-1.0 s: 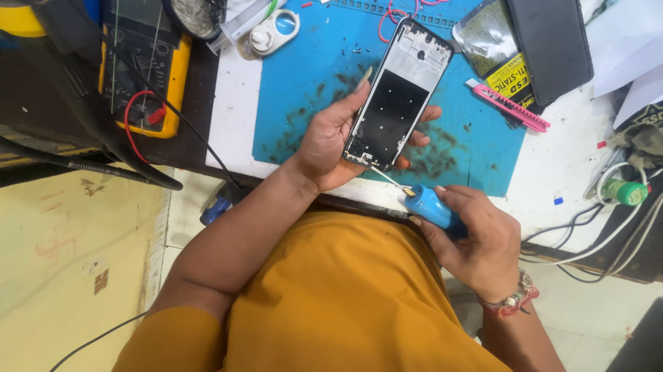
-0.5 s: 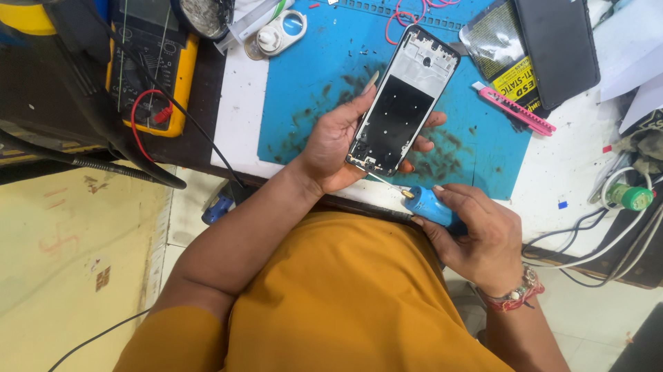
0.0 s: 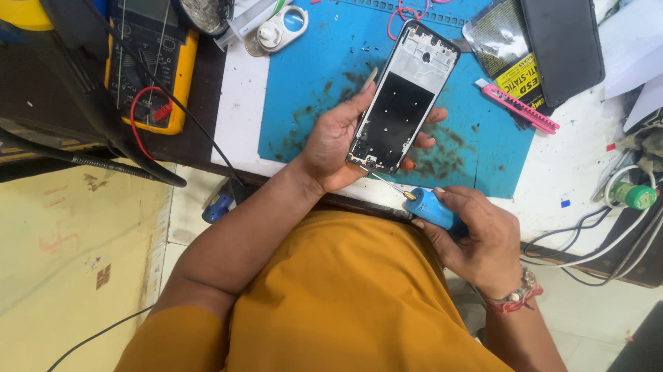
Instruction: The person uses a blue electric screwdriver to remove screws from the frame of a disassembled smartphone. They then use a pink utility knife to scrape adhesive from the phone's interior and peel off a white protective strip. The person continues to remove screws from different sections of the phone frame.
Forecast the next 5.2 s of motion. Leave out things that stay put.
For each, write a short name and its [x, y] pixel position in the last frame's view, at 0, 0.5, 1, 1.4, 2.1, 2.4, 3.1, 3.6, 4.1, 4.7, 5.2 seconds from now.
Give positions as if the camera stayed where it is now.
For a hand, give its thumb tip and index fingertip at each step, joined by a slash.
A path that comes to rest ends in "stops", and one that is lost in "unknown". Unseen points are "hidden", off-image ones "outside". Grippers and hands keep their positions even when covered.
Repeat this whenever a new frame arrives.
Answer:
left hand: [368, 80]/[420, 76] [363, 79]/[419, 74] [338, 74]/[400, 63] [317, 72]/[385, 56] [293, 81]/[352, 42] [297, 87]/[347, 45] [307, 96]/[342, 47] [307, 99]/[336, 45] [319, 108]/[336, 46] [314, 104]/[335, 46] [337, 102]/[364, 59]
right hand: [420, 221]/[441, 196] [413, 224]/[437, 199] [403, 231]/[430, 211] [393, 238]/[419, 215] [379, 223]/[405, 201] [378, 220]/[404, 197] [374, 216]/[393, 191] [376, 220]/[393, 194] [376, 217]/[392, 190] [380, 222]/[397, 198] [450, 150]/[483, 124]

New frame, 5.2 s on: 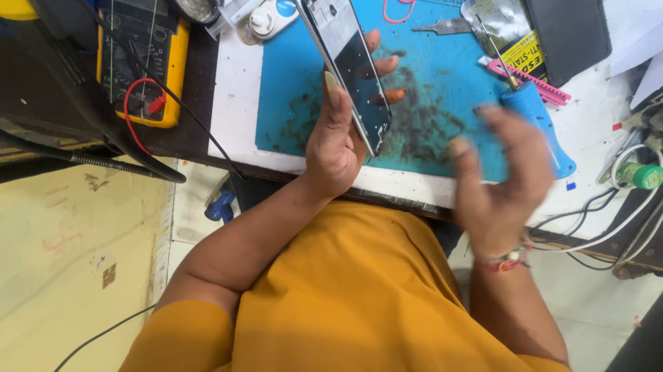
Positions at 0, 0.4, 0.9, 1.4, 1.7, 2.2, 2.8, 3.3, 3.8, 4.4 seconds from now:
pink utility knife: [528, 83] [528, 83] [528, 83] [528, 83] [528, 83] [528, 83] [528, 83] [524, 37] [344, 87] hidden
left hand: [330, 93]/[357, 48] [346, 115]/[357, 47] [318, 75]/[378, 58] [317, 77]/[377, 61] [312, 76]/[377, 62] [304, 91]/[369, 72] [360, 148]/[312, 45] [397, 165]/[354, 68] [388, 168]/[343, 77] [384, 164]/[342, 75]
right hand: [449, 138]/[481, 109] [380, 158]/[416, 154] [567, 154]/[589, 161] [576, 156]/[591, 156] [585, 151]/[598, 147] unknown

